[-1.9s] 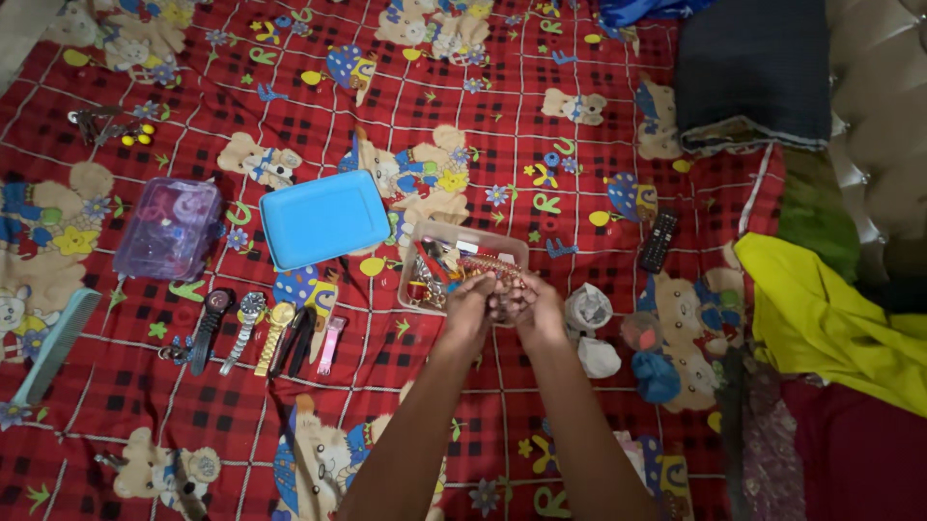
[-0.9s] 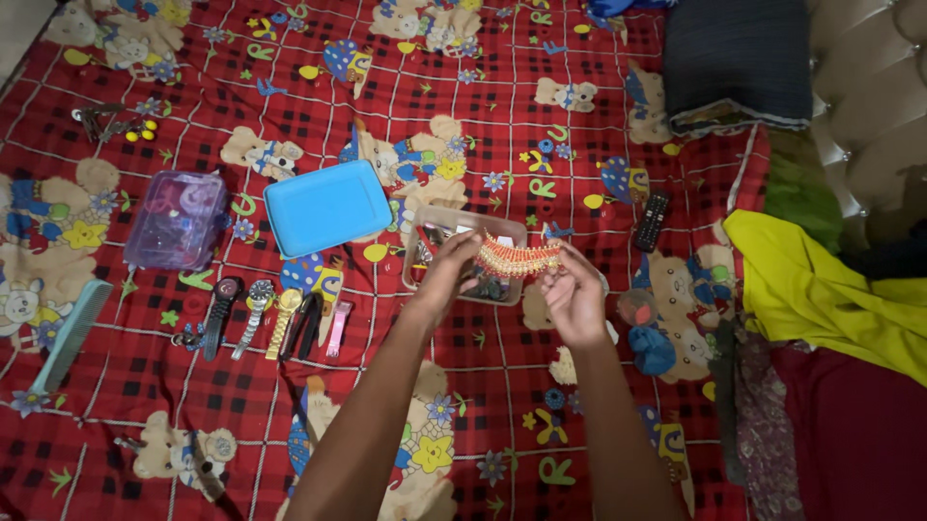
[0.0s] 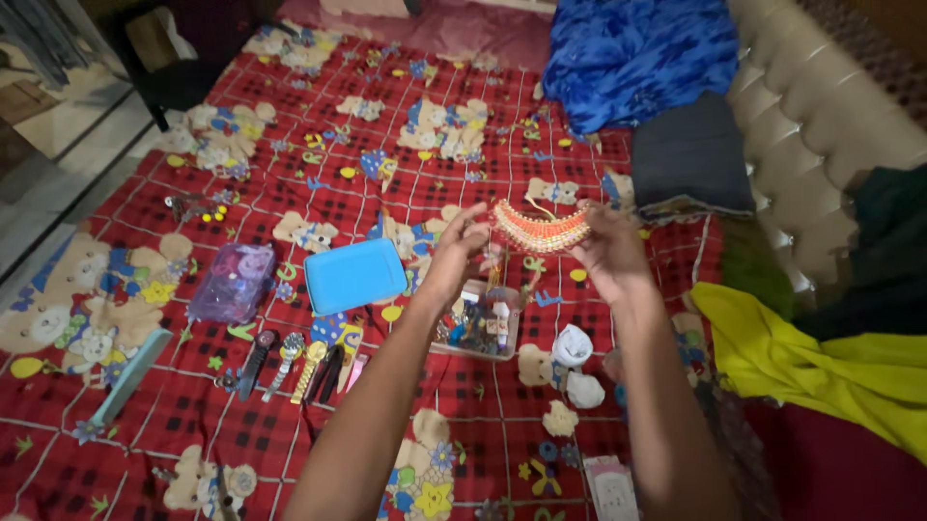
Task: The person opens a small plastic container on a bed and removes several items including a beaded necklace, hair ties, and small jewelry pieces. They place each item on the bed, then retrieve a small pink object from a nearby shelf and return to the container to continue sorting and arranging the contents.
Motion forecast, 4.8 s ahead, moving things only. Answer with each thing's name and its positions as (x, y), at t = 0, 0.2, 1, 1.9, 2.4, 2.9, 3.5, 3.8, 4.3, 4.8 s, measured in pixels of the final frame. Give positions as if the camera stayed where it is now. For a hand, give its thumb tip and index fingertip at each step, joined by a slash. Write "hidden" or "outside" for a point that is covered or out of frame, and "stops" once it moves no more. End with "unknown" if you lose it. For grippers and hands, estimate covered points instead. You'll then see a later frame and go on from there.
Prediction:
orange and gold beaded choker necklace: (543, 233) (563, 193) (565, 184) (617, 235) (603, 276) (567, 286) (534, 286) (515, 298) (481, 309) (454, 320)
left hand: (487, 240)/(485, 210) (496, 265)/(499, 252) (525, 259)/(524, 247) (457, 264)/(460, 262) (432, 187)/(437, 181) (472, 157)/(482, 162) (488, 256)/(516, 272) (482, 268)/(487, 268) (455, 251)/(466, 247) (427, 263)/(443, 262)
right hand: (592, 214)/(586, 205) (622, 185)/(611, 176) (619, 175)/(601, 167) (658, 192)/(653, 192) (640, 221)/(625, 226) (589, 249)/(579, 252) (579, 264)/(564, 261) (551, 278)/(543, 273) (569, 301)/(555, 293) (507, 335)/(470, 327)

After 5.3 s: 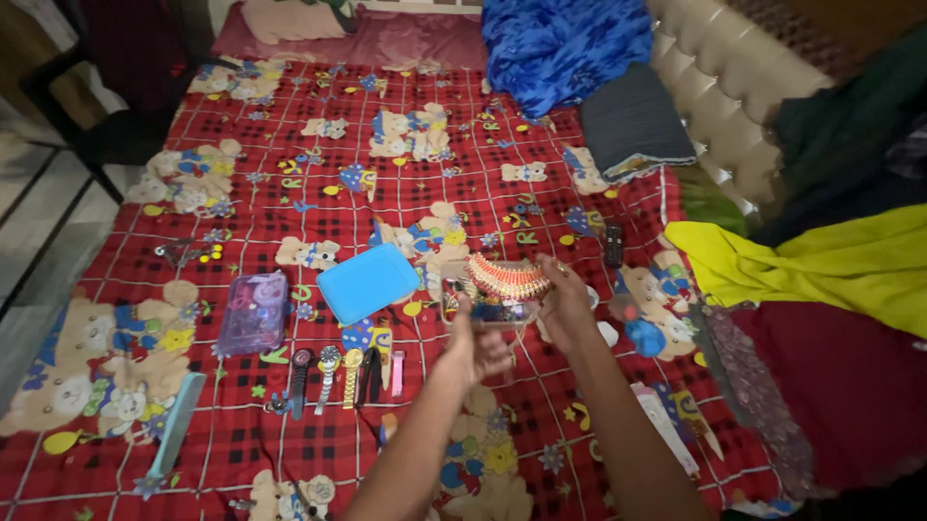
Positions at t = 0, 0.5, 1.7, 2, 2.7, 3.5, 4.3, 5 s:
orange and gold beaded choker necklace: (507, 281) (535, 336) (587, 283) (571, 252) (548, 235) stops
small pink earring card: hidden hidden hidden hidden hidden (510, 281) (621, 352) (612, 352)
left hand: (466, 298)/(489, 323) (489, 307)/(531, 336) (559, 260)/(563, 255) (545, 238)/(548, 235) (507, 236)/(512, 223) (410, 344)/(403, 342) (466, 350)/(465, 345) (446, 344)/(447, 341)
right hand: (549, 265)/(540, 261) (576, 306)/(561, 300) (615, 265)/(611, 265) (593, 235)/(590, 236) (581, 225)/(583, 222) (508, 298)/(497, 283) (611, 356)/(630, 353) (447, 317)/(451, 308)

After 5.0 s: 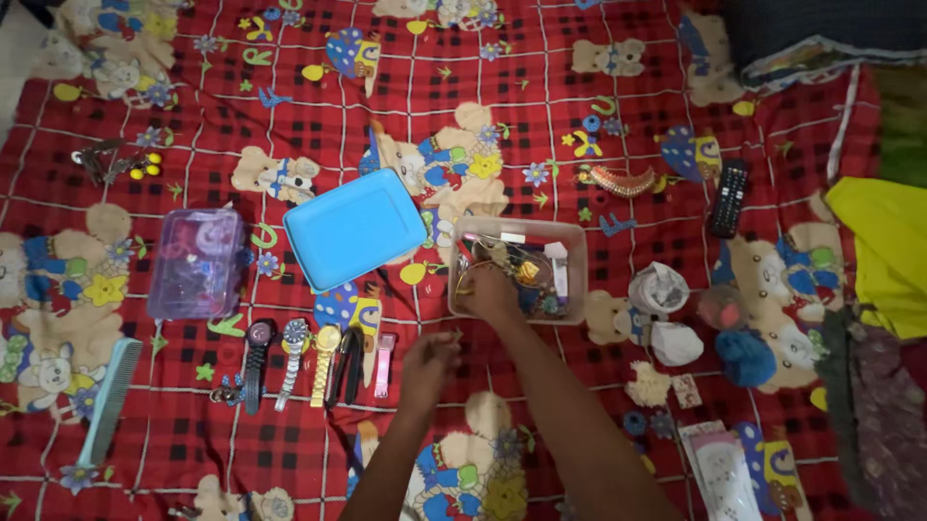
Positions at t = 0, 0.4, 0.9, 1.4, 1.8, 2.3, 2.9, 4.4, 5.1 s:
small round yellow object: hidden (517, 280) (722, 390) stops
small shiny red trinket: hidden hidden hidden hidden hidden (516, 262) (497, 287) (415, 342) (415, 342)
left hand: (448, 345)/(451, 339) (470, 325)/(469, 315) (528, 358)/(529, 344) (517, 359)/(515, 348) (463, 355)/(461, 342) (465, 310)/(460, 298) (484, 277)/(490, 260) (396, 358)/(378, 327) (453, 311)/(454, 298)
right hand: (457, 299)/(465, 285) (500, 309)/(505, 281) (702, 387)/(736, 388) (678, 359)/(694, 354) (470, 260)/(474, 260) (512, 252)/(523, 241) (519, 233)/(541, 217) (451, 336)/(452, 334) (525, 295)/(525, 265)

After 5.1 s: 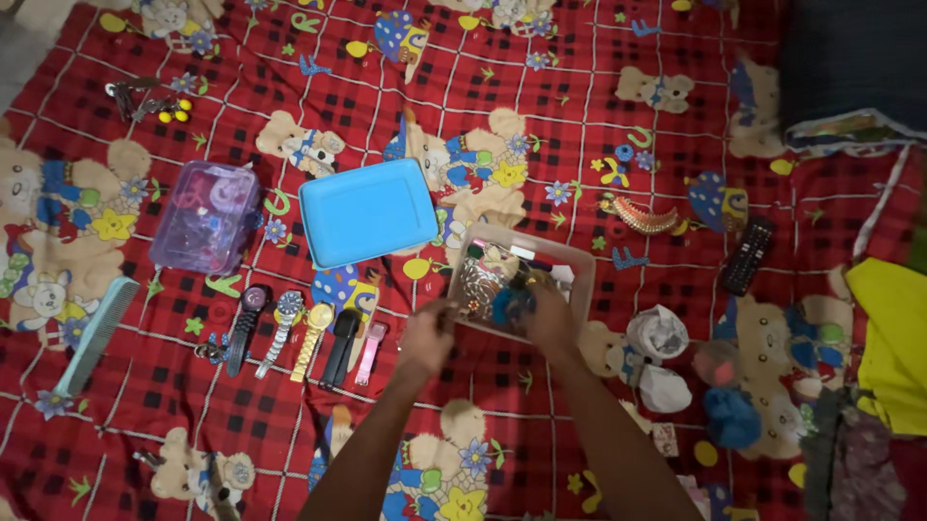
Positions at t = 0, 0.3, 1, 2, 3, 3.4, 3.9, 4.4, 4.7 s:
thin gold pendant necklace: hidden (524, 292) (512, 292) (513, 268) (505, 251) (508, 256) (492, 262) (510, 228) (536, 212)
left hand: (448, 315)/(450, 301) (480, 301)/(478, 285) (489, 274)/(488, 275) (488, 254)/(483, 242) (485, 239)/(483, 222) (513, 259)/(513, 253) (498, 248)/(499, 248) (504, 209)/(512, 202) (525, 213)/(542, 192)
right hand: (522, 310)/(528, 279) (554, 284)/(549, 273) (584, 273)/(579, 272) (591, 265)/(586, 261) (568, 252)/(564, 250) (557, 241)/(551, 240) (573, 255)/(575, 257) (556, 241)/(551, 234) (533, 220)/(536, 202)

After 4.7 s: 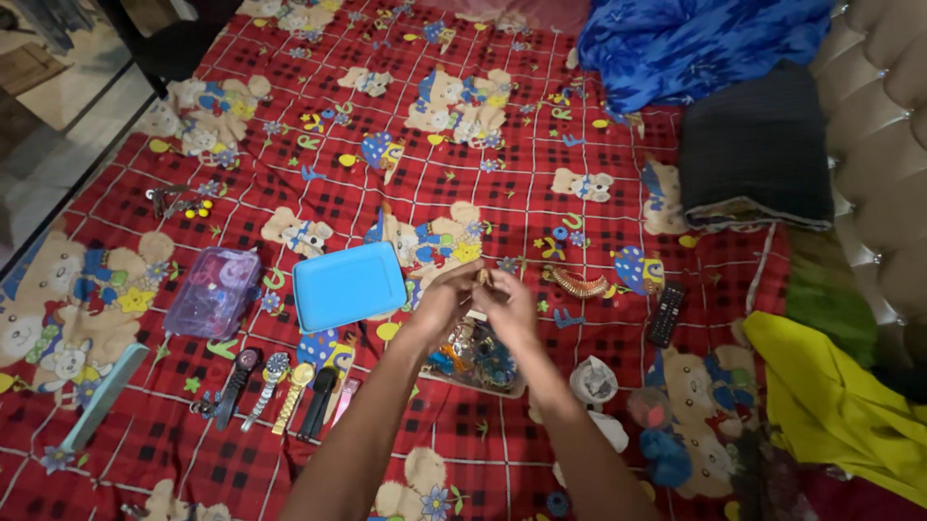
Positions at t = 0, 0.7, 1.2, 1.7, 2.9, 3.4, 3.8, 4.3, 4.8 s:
thin gold pendant necklace: (484, 279) (512, 262) (536, 237) (582, 252) (585, 245) stops
left hand: (467, 279)/(483, 263) (491, 265)/(490, 253) (486, 211)/(485, 206) (537, 222)/(542, 218) (451, 285)/(451, 273) (370, 399)/(372, 386) (376, 379)/(378, 369) (483, 282)/(488, 287) (443, 254)/(457, 250)
right hand: (473, 285)/(478, 271) (585, 241)/(579, 234) (612, 218)/(610, 213) (638, 241)/(638, 236) (553, 291)/(553, 282) (475, 343)/(478, 319) (517, 323)/(514, 311) (516, 291)/(511, 277) (485, 341)/(486, 340)

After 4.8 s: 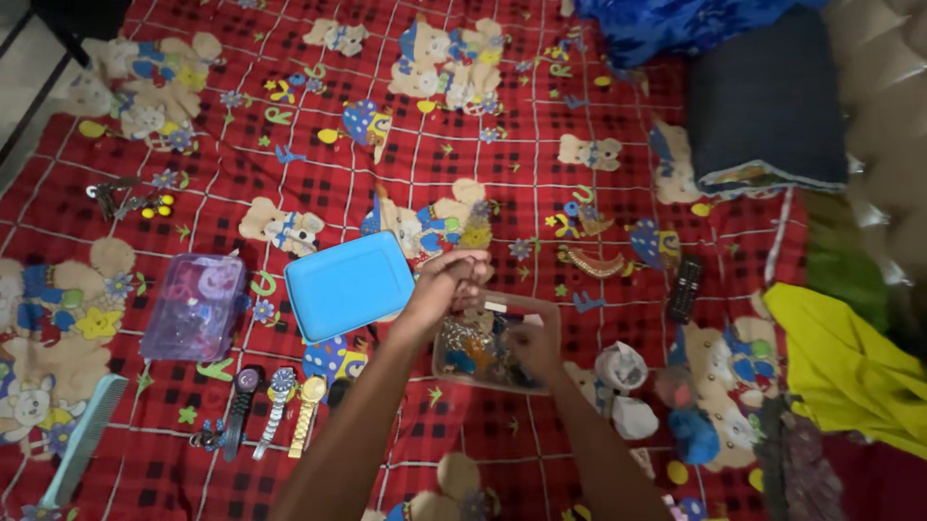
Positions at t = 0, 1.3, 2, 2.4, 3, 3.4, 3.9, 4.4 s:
orange cord: (479, 352) (541, 297) (425, 312) (452, 309) (502, 303) (550, 227) (586, 174) (556, 222)
blue hair tie: (459, 360) (459, 360) (466, 338) (495, 295) (518, 242) (519, 195) (548, 165) (504, 227)
left hand: (473, 258)/(486, 251) (522, 266)/(529, 238) (423, 268)/(435, 257) (476, 287)/(487, 282) (522, 252)/(539, 244) (517, 203)/(528, 201) (546, 173)/(547, 165) (511, 214)/(512, 210)
right hand: (507, 337)/(506, 335) (544, 240)/(538, 235) (471, 352)/(477, 345) (512, 308)/(508, 299) (532, 277)/(507, 276) (564, 246)/(556, 252) (601, 186)/(599, 189) (585, 225)/(584, 217)

